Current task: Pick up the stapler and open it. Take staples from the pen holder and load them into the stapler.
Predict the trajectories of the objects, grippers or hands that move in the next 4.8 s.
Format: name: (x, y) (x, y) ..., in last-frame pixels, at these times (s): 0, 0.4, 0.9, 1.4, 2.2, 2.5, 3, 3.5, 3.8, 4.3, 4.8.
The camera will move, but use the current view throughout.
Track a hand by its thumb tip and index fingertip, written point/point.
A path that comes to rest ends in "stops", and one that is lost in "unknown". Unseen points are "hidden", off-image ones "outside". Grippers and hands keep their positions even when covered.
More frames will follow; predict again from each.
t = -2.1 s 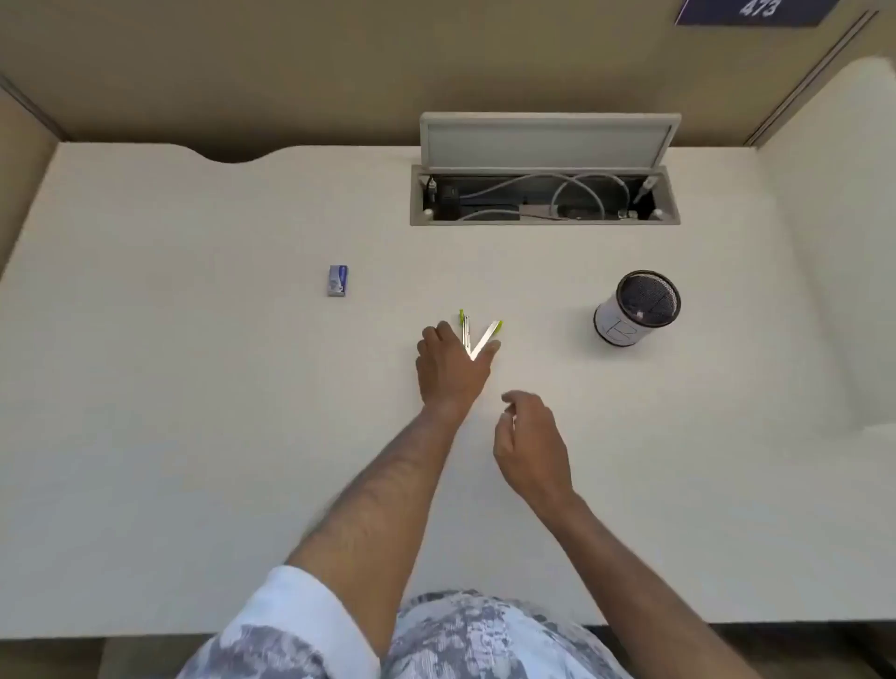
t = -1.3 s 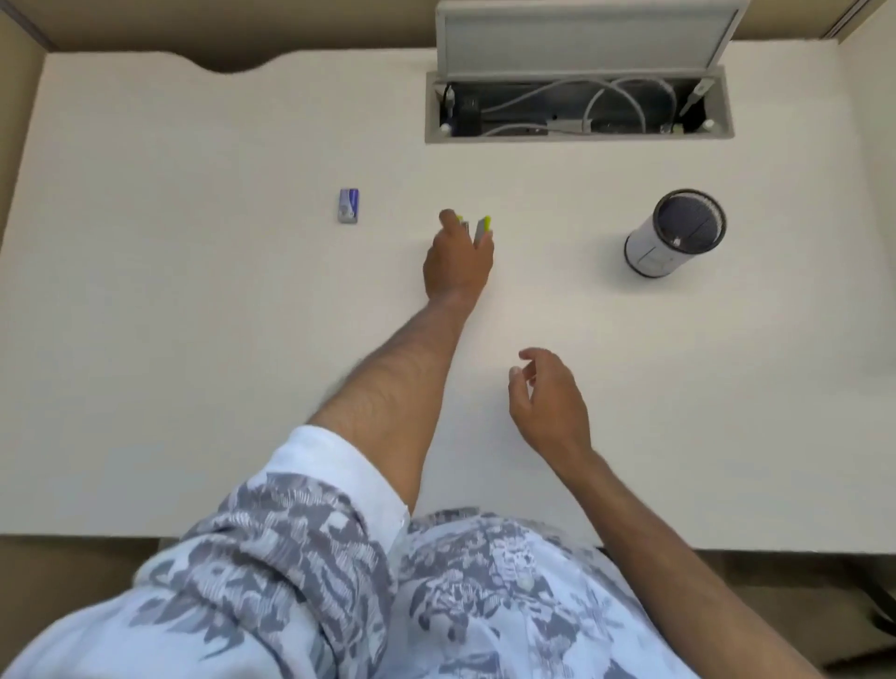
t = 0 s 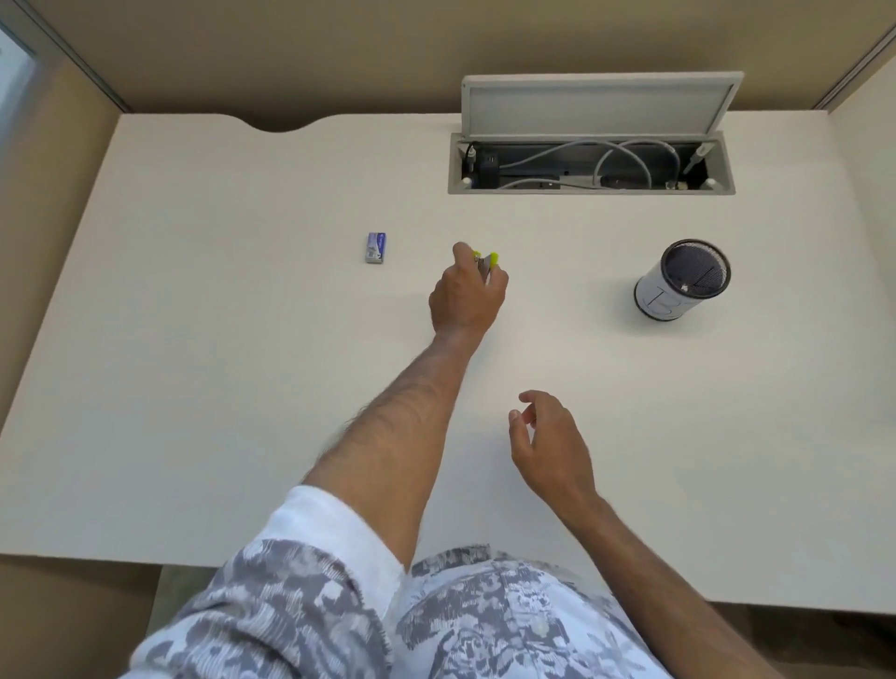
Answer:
silver stapler with green tips: (483, 272) (498, 281) (483, 328) (529, 339) (488, 393) (482, 390) (476, 393) (478, 394) (465, 389) stops
left hand: (489, 266)/(470, 268) (482, 254)/(494, 263) (471, 274)/(473, 259) (510, 375)/(496, 364) (501, 351)/(501, 366) (493, 345)/(492, 352) (457, 332)/(496, 347) (454, 340)/(495, 334) (445, 337)/(485, 339) stops
right hand: (517, 412)/(522, 398) (533, 285)/(508, 281) (485, 254)/(447, 290) (549, 240)/(519, 261) (524, 267)/(477, 256) (492, 314)/(482, 280) (478, 321)/(479, 309) (482, 334)/(485, 331) (473, 356)/(476, 360) (469, 376)/(459, 354) (489, 347)/(470, 334)

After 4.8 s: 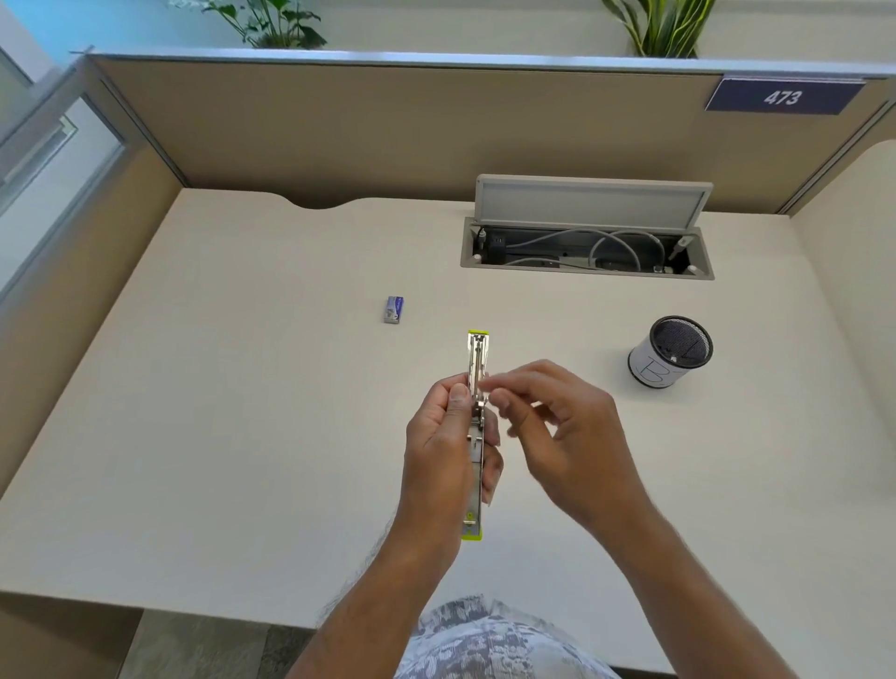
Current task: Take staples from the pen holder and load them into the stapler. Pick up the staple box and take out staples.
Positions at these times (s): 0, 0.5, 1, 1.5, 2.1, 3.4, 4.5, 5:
silver stapler with green tips: (476, 434) (479, 431) (484, 436) (482, 441) (482, 433) (484, 402) (483, 371) (483, 371)
small blue and white staple box: (393, 309) (393, 309) (393, 309) (393, 309) (393, 309) (393, 309) (393, 309) (428, 352)
left hand: (462, 386)/(493, 389) (463, 384)/(498, 381) (461, 383)/(504, 389) (427, 374)/(524, 402) (456, 367)/(504, 379) (492, 390)/(487, 387) (400, 320)/(382, 321) (408, 367)/(403, 345)
right hand: (500, 393)/(484, 382) (491, 379)/(481, 379) (498, 414)/(490, 420) (505, 419)/(492, 430) (534, 360)/(533, 365) (498, 380)/(488, 383) (502, 388)/(496, 385) (459, 390)/(469, 344)

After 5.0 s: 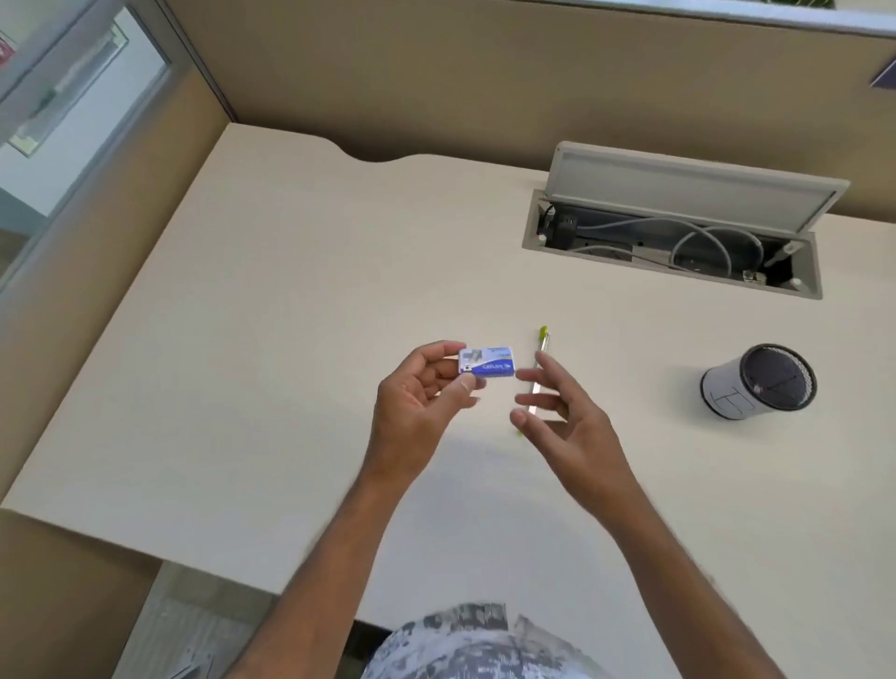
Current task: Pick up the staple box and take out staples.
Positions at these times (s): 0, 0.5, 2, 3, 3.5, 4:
small blue and white staple box: (486, 363) (493, 439) (502, 443) (512, 444) (516, 447) (511, 441)
short strip of metal staples: hidden hidden hidden (617, 423) (615, 452) hidden
left hand: (463, 378)/(458, 351) (469, 447)/(454, 434) (478, 452)/(476, 448) (484, 451)/(481, 448) (487, 452)/(487, 449) (482, 451)/(480, 446)
right hand: (516, 411)/(534, 357) (498, 464)/(505, 423) (561, 434)/(558, 446) (617, 431)/(622, 411) (612, 456)/(604, 425) (564, 452)/(567, 415)

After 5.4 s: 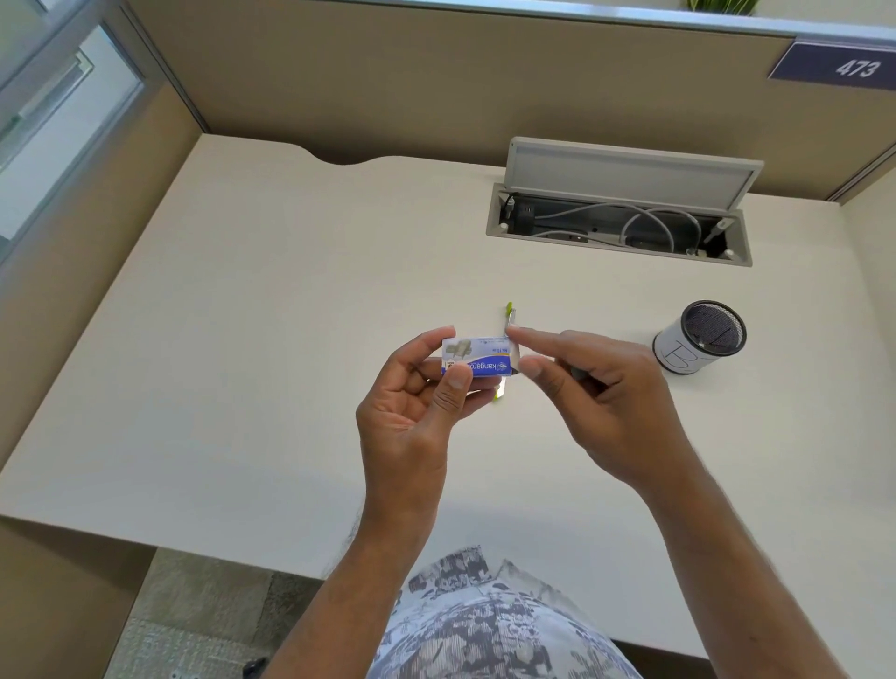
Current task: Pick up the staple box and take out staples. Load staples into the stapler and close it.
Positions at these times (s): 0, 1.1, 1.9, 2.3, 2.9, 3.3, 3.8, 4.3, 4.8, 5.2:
silver stapler with green tips: (508, 328) (508, 328) (508, 328) (508, 328) (503, 331) (529, 382) (539, 392) (537, 391) (523, 394) (520, 396)
small blue and white staple box: (477, 357) (489, 357) (413, 293) stops
short strip of metal staples: hidden (574, 394) (555, 468) (537, 463) (564, 448) (562, 426) (559, 395) (556, 357) (545, 353) (545, 345)
left hand: (456, 366)/(450, 333) (491, 377)/(464, 347) (422, 304)/(402, 302) (483, 344)/(462, 334) (485, 358)/(505, 327) (512, 394)/(527, 374) (508, 379)/(526, 404) (513, 377)/(525, 387) (517, 386)/(519, 394) (514, 388)/(516, 395)
right hand: (527, 352)/(517, 321) (526, 361)/(512, 346) (561, 476)/(539, 467) (544, 470)/(522, 460) (566, 453)/(545, 439) (549, 373)/(535, 382) (525, 347)/(509, 365) (557, 374)/(534, 346) (539, 365)/(531, 336) (545, 357)/(538, 333)

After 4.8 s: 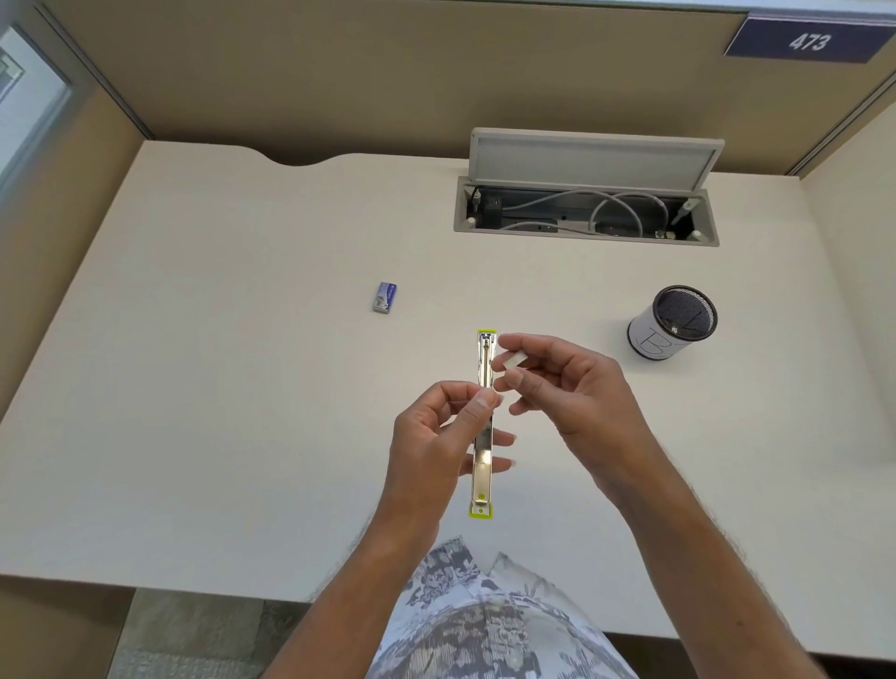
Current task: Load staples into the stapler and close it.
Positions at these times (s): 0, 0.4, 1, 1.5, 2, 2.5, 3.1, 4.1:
short strip of metal staples: (515, 360) (513, 353) (503, 367) (502, 373) (502, 369) (502, 370) (494, 374) (494, 377)
left hand: (488, 397)/(492, 403) (487, 398)/(489, 404) (492, 399)/(493, 403) (491, 398)/(495, 407) (494, 398)/(497, 406) (493, 400)/(497, 407) (484, 398)/(487, 403) (489, 400)/(473, 401)
right hand: (510, 373)/(500, 343) (514, 365)/(506, 341) (507, 376)/(501, 360) (501, 384)/(492, 362) (512, 373)/(494, 345) (498, 382)/(501, 365) (493, 384)/(493, 367) (494, 386)/(492, 371)

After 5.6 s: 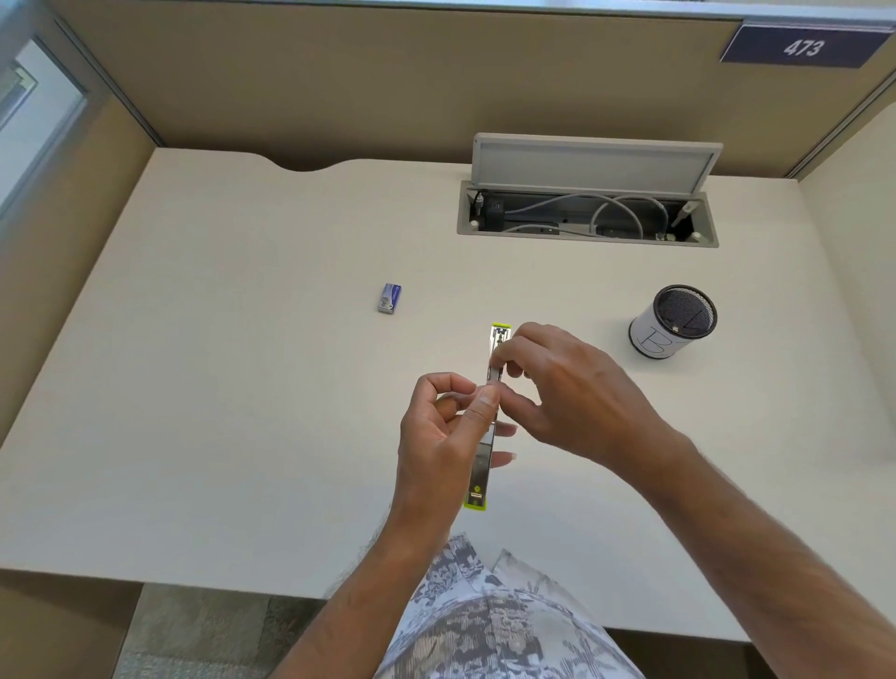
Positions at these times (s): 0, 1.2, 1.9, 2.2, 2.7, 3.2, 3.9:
silver stapler with green tips: (487, 419) (502, 431) (486, 452) (494, 428) (530, 425) (523, 406) (483, 328)
left hand: (490, 390)/(474, 395) (505, 402)/(486, 406) (487, 392)/(475, 402) (477, 426)/(486, 415) (538, 400)/(507, 381) (549, 398)/(528, 394) (498, 323)/(469, 326)
right hand: (491, 377)/(500, 368) (504, 355)/(495, 368) (490, 365)/(483, 375) (515, 353)/(508, 357) (525, 399)/(519, 390) (544, 410)/(516, 392) (527, 437)/(535, 413)

